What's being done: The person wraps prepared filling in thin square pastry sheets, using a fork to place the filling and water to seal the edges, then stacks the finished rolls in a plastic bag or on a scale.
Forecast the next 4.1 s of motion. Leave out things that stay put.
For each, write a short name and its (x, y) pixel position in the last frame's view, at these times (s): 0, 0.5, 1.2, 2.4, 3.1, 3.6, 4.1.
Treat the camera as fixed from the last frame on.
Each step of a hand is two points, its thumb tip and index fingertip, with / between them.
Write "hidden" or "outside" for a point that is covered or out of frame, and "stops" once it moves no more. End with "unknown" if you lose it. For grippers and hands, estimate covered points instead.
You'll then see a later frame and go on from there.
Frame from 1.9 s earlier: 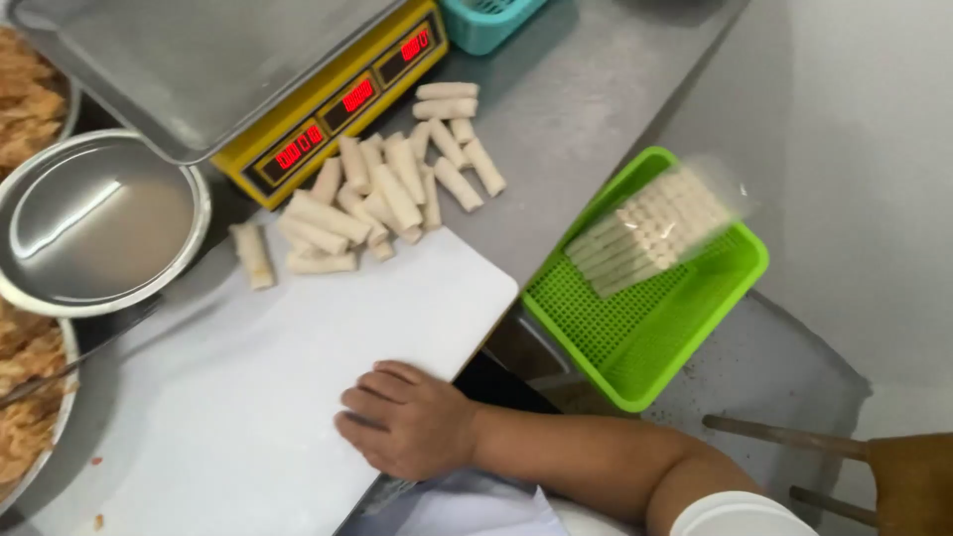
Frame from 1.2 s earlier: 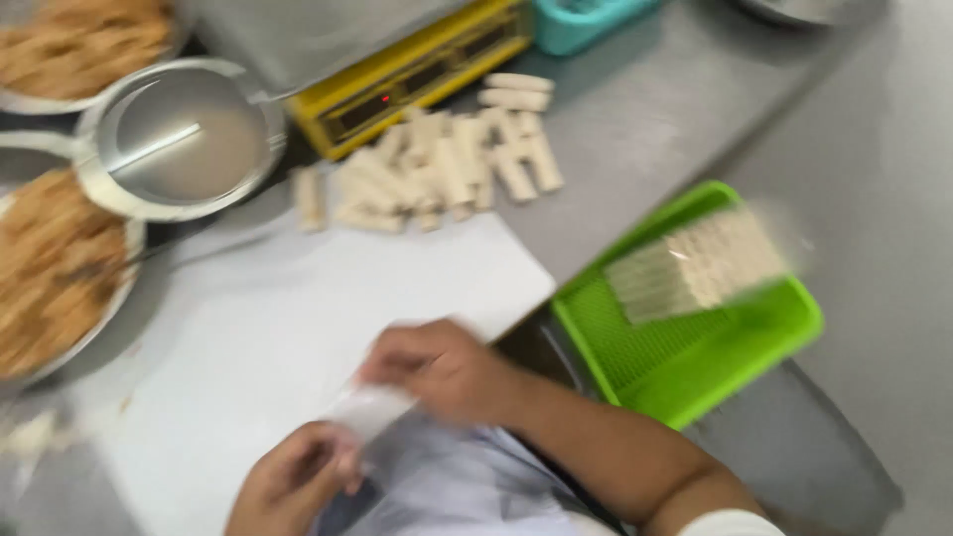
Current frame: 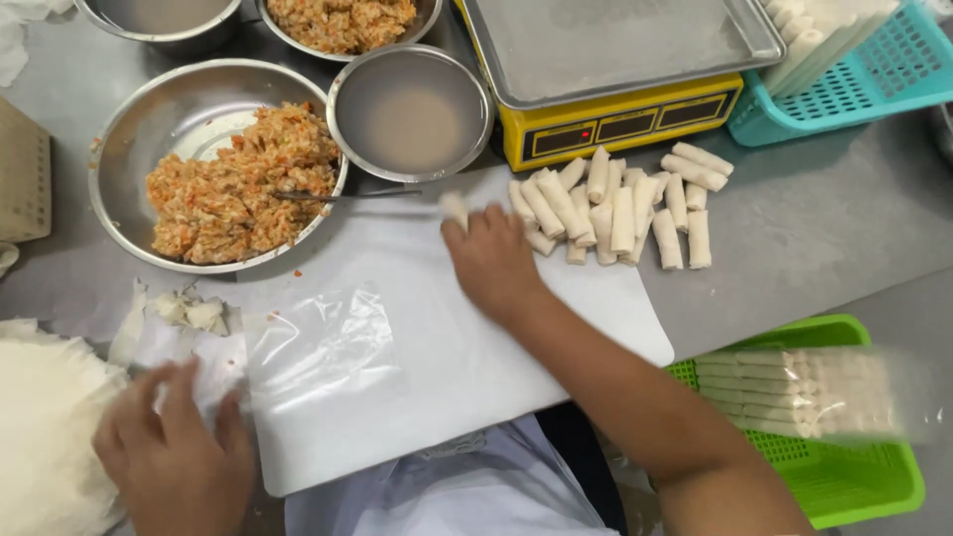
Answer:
pale spring roll: (456, 211) (477, 355) (477, 390) (470, 389) (476, 392) stops
pale spring roll: (536, 238) (536, 238) (477, 361) (472, 368) (476, 371) stops
pale spring roll: (523, 204) (523, 204) (523, 204) (484, 328) (485, 338) (482, 353) (480, 346)
pale spring roll: (542, 208) (542, 208) (542, 208) (542, 208) (542, 208) (542, 208) (483, 241)
left hand: (240, 391)/(206, 369) (448, 377)/(457, 347) (437, 392)/(445, 374) (447, 400)/(445, 351) (451, 398)/(449, 345) (469, 393)/(464, 340) (475, 386)/(463, 337)
right hand: (473, 253)/(460, 239) (533, 275)/(533, 258) (499, 371)/(487, 353) (506, 343)/(501, 315) (485, 352)/(478, 321) (499, 351)/(475, 334) (493, 281)/(506, 263)

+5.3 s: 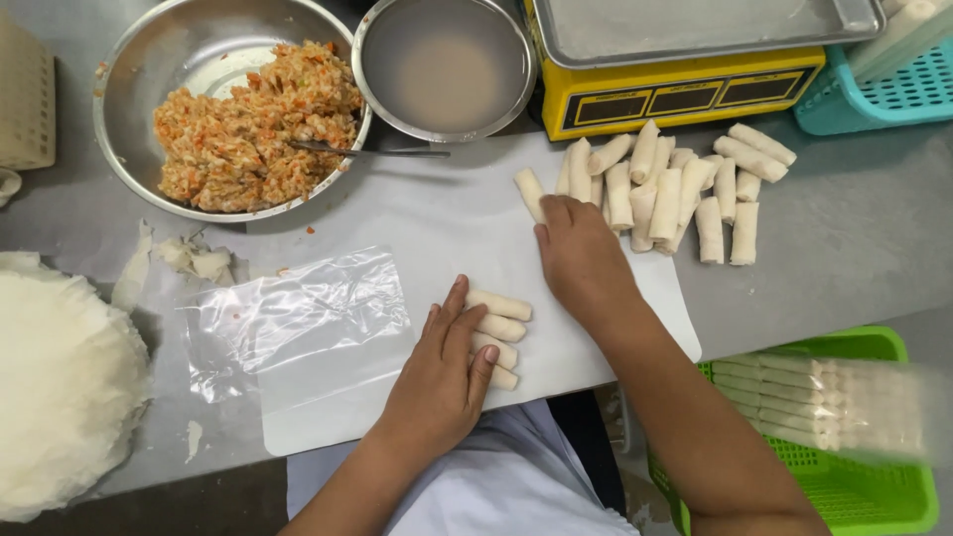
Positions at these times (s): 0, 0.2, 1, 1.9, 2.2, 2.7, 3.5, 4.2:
pale spring roll: (496, 375) (496, 375) (496, 375) (471, 390) (471, 390) (480, 394) (487, 389) (489, 384)
pale spring roll: (496, 351) (496, 351) (496, 351) (481, 370) (478, 368) (486, 370) (491, 369) (486, 362)
pale spring roll: (499, 328) (499, 328) (499, 328) (483, 347) (481, 346) (487, 347) (492, 348) (482, 342)
pale spring roll: (499, 305) (496, 302) (502, 304) (488, 326) (488, 323) (491, 323) (494, 327) (481, 320)
pale spring roll: (532, 195) (505, 253) (506, 282) (493, 307) (492, 303) (492, 303) (484, 302) (477, 301)
pale spring roll: (566, 173) (566, 173) (559, 183) (500, 287) (499, 284) (499, 284) (465, 285) (473, 282)
pale spring roll: (579, 170) (579, 170) (570, 179) (526, 238) stops
left hand: (492, 349)/(484, 306) (489, 343)/(478, 311) (507, 344)/(489, 288) (447, 355)/(455, 279) (447, 377)/(451, 355) (493, 420)/(479, 343) (524, 414)/(484, 303) (438, 327)/(426, 254)
right hand: (542, 227)/(544, 201) (540, 265)/(520, 250) (582, 212)/(580, 190) (489, 409)/(488, 389) (487, 416)/(488, 391) (528, 355)/(514, 325) (490, 305)/(467, 280) (526, 315)/(512, 245)

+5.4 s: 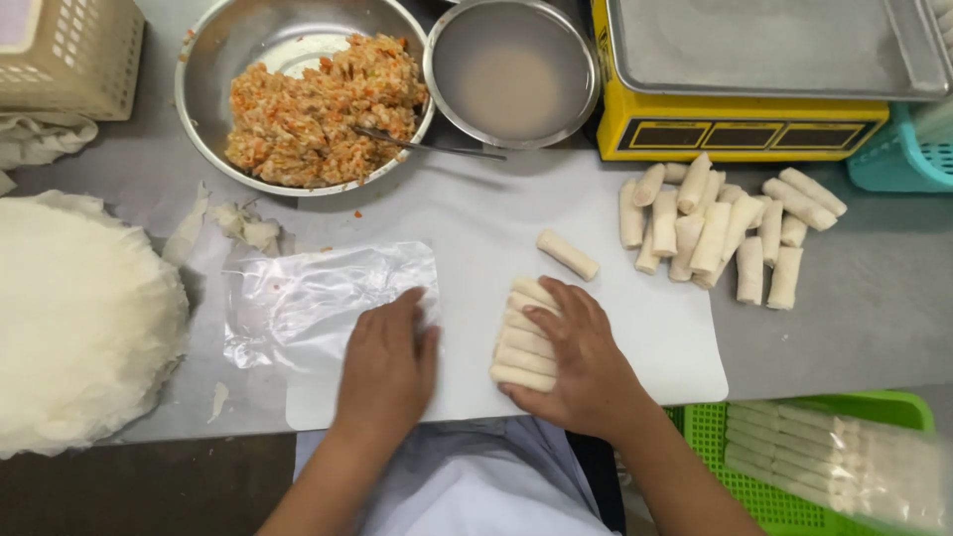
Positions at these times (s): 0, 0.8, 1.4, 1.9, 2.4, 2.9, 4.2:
clear plastic bag: (331, 304) (392, 291) (389, 297) (375, 288) (366, 284) (381, 285) (403, 292)
pale spring roll: (521, 378) (500, 421) (461, 390) (440, 383) (425, 356) (381, 346) (391, 362)
pale spring roll: (524, 359) (498, 401) (469, 372) (448, 366) (444, 347) hidden (408, 355)
pale spring roll: (526, 341) (497, 350) (476, 357) (467, 347) (458, 338) hidden (421, 340)
pale spring roll: (527, 323) (498, 366) (481, 340) (460, 342) (472, 329) hidden (433, 324)
pale spring roll: (530, 305) (494, 348) (485, 323) (465, 328) (481, 317) (454, 344) (446, 312)
pale spring roll: (533, 290) (487, 330) (491, 312) (466, 314) (488, 306) (469, 342) (455, 302)
left hand: (431, 325)/(428, 296) (453, 346)/(460, 314) (417, 379)/(415, 350) (418, 387)/(409, 357) (426, 384)/(429, 380) (465, 402)/(453, 371) (393, 402)/(389, 380)
right hand: (500, 386)/(522, 310) (480, 437)/(457, 371) (441, 400)/(491, 341) (426, 375)/(431, 341) (449, 383)/(475, 342) (490, 340)/(480, 315) (428, 411)/(433, 340)

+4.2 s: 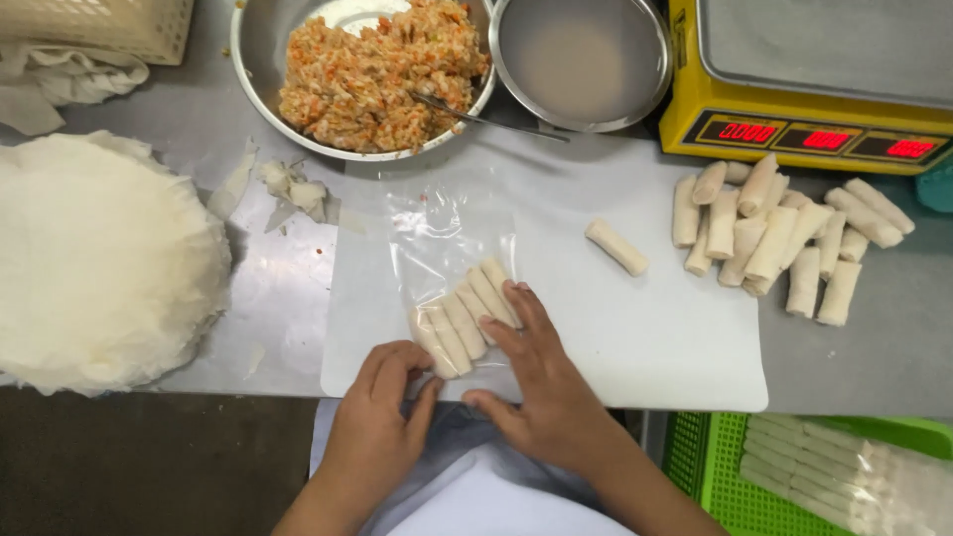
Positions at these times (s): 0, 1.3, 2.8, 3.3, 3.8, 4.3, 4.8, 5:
clear plastic bag: (454, 275) (430, 281) (445, 297) (445, 290) (451, 293) (440, 281) (448, 285) (429, 279)
pale spring roll: (432, 345) (411, 314) (410, 316) (410, 316) (410, 316) (409, 311) (408, 306) (397, 297)
pale spring roll: (450, 339) (427, 313) (429, 313) (429, 313) (429, 313) (427, 304) (425, 294) (416, 288)
pale spring roll: (465, 326) (445, 308) (450, 309) (450, 309) (450, 309) (447, 298) (444, 288) (435, 281)
pale spring roll: (478, 311) (461, 304) (468, 304) (468, 304) (468, 304) (464, 290) (461, 277) (447, 269)
pale spring roll: (491, 299) (477, 296) (484, 298) (484, 298) (484, 298) (478, 280) (472, 263) (455, 253)
pale spring roll: (503, 290) (488, 288) (499, 292) (499, 292) (499, 292) (493, 272) (486, 252) (466, 240)
left hand: (432, 386)/(430, 363) (423, 352)/(405, 289) (366, 234)/(363, 216) (200, 98)/(201, 68) (421, 293)/(398, 193) (500, 295)/(507, 296) (440, 376)/(451, 313) (437, 376)/(434, 319)
right hand: (470, 399)/(483, 328) (443, 362)/(453, 293) (520, 354)/(512, 316) (520, 357)/(515, 316) (513, 362)/(526, 317) (527, 354)/(528, 334) (504, 360)/(502, 285) (463, 338)/(473, 269)

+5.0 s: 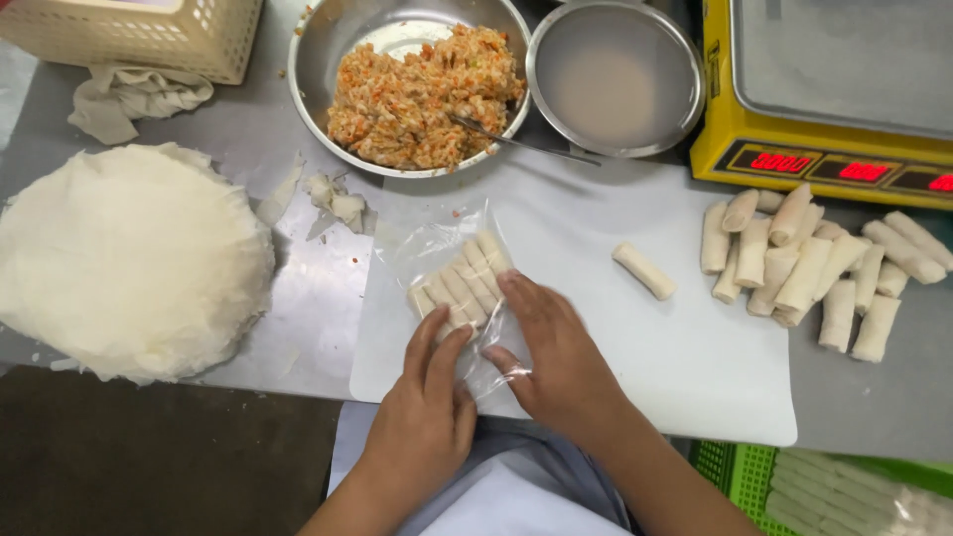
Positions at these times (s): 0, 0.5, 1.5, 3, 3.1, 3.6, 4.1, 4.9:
clear plastic bag: (459, 293) (442, 292) (444, 283) (508, 350) (509, 354) (509, 347) stops
pale spring roll: (426, 308) (422, 308) hidden (444, 373) stops
pale spring roll: (445, 301) (439, 302) hidden (453, 356) (454, 358) (455, 354) (454, 354) (449, 350)
pale spring roll: (463, 295) hidden hidden (462, 341) (462, 342) (460, 337) stops
pale spring roll: (475, 284) hidden hidden (471, 321) (470, 323) (466, 317) stops
pale spring roll: (484, 270) (470, 268) hidden (484, 305) (480, 307) (473, 298) stops
pale spring roll: (496, 258) (489, 249) (486, 258) (494, 289) (492, 292) (480, 281) stops
left hand: (462, 387)/(462, 332) (461, 410)/(473, 394) (471, 299)/(470, 267) (486, 276)/(491, 255) (470, 270)/(469, 249) (432, 287)/(437, 279) (421, 299)/(446, 285) (411, 325)/(421, 300)
right hand: (489, 352)/(502, 285) (444, 331)/(444, 277) (519, 350)/(494, 314) (477, 428)/(500, 344) (471, 440)/(501, 337) (477, 434)/(496, 332) (516, 362)/(491, 320) (470, 397)/(436, 328)

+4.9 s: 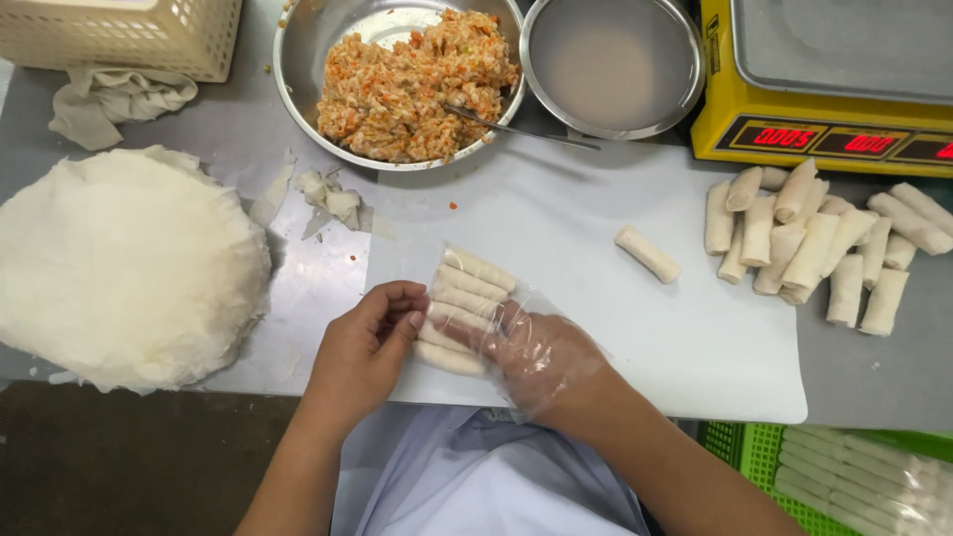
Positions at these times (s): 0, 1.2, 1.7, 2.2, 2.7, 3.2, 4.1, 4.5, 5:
pale spring roll: (450, 359) (457, 361) (445, 362) (435, 351) (430, 351) (435, 350) (432, 345) (437, 338) (438, 347)
left hand: (411, 316)/(421, 291) (431, 321)/(443, 302) (427, 328)/(432, 297) (416, 360)/(402, 298) (392, 339)/(404, 311) (413, 328)/(418, 316) (427, 260)/(438, 250) (429, 253)/(441, 250) (420, 264)/(431, 261)
right hand: (475, 386)/(437, 318) (514, 371)/(491, 336) (536, 388)/(478, 375) (523, 382)/(483, 361) (484, 412)/(469, 376) (453, 440)/(475, 354) (455, 422)/(474, 290) (506, 320)/(507, 321) (484, 337)/(477, 309)

